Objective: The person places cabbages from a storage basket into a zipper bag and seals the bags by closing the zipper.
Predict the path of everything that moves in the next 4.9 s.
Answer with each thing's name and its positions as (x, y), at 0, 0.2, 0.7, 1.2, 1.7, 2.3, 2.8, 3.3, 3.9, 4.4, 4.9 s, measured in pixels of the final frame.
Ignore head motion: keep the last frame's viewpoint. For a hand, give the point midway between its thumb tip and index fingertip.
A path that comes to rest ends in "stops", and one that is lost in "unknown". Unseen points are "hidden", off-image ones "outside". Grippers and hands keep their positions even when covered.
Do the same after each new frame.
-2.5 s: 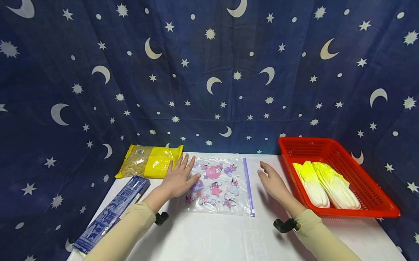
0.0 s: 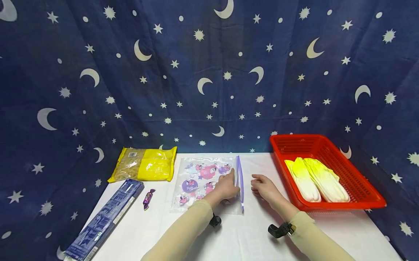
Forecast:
left hand: (237, 179) (235, 178) (234, 178) (232, 177) (234, 179) (224, 171) (206, 164) (205, 166) (207, 168) (211, 171) (213, 175)
right hand: (254, 181) (251, 179) (243, 172) (240, 172) (240, 176) (239, 170) (242, 164) (240, 161) (243, 163) (240, 169) (237, 176)

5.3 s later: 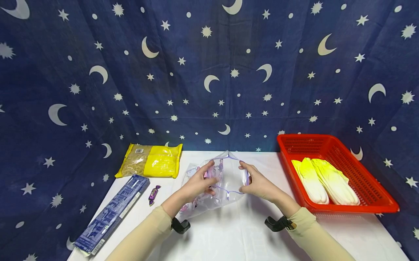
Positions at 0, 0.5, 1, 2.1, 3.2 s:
right hand: (241, 177) (243, 176) (243, 175) (248, 175) (327, 154)

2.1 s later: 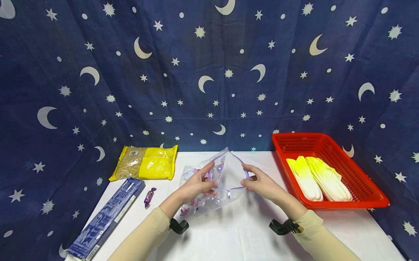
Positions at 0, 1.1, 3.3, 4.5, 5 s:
larger napa cabbage: (329, 179) (329, 179) (328, 180) (330, 170) (327, 151)
right hand: (243, 175) (320, 152) (334, 179) (337, 170) (337, 152)

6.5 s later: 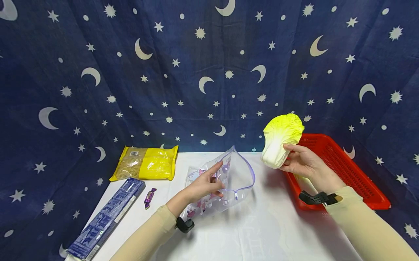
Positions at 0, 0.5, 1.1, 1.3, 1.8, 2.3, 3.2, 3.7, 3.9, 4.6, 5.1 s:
larger napa cabbage: (282, 140) (269, 145) (261, 145) (259, 146) (254, 150) (251, 155) (244, 164) (239, 169) (238, 169) (237, 171) (237, 175)
left hand: (225, 175) (224, 175) (225, 175) (225, 175) (226, 174) (228, 173) (229, 168) stops
right hand: (284, 145) (271, 148) (263, 148) (261, 150) (258, 154) (256, 157) (250, 168) (245, 175) (244, 176) (242, 178) (241, 181)

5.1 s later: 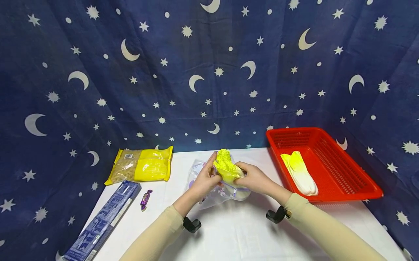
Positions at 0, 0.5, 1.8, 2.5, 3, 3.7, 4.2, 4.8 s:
clear zipper bag with purple cartoon print: (217, 184) (220, 185) (223, 186) (227, 183) (229, 183) (220, 178) stops
left hand: (220, 165) (221, 164) (220, 165) (221, 170) (221, 171) (226, 172) (223, 171) (223, 167)
right hand: (235, 178) (234, 178) (234, 177) (237, 167) (239, 167) (237, 166) (239, 160) (237, 161)

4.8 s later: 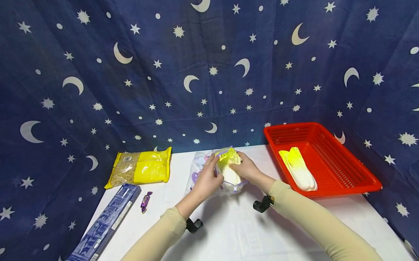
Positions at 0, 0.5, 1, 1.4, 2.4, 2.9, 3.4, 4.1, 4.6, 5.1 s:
clear zipper bag with purple cartoon print: (217, 175) (218, 177) (215, 177) (213, 176) (221, 168) (215, 162) (214, 157) (221, 163) (230, 167) (223, 171)
larger napa cabbage: (230, 167) (227, 167) (225, 169) (222, 168) (220, 151) (217, 146) (216, 143) (221, 148) (227, 152) (218, 155)
left hand: (221, 166) (216, 163) (215, 162) (212, 161) (205, 150) (201, 140) (201, 139) (207, 143) (210, 151) (199, 150)
right hand: (235, 159) (234, 161) (247, 155) (246, 171) (230, 140) (234, 134) (234, 132) (232, 133) (231, 136) (229, 140)

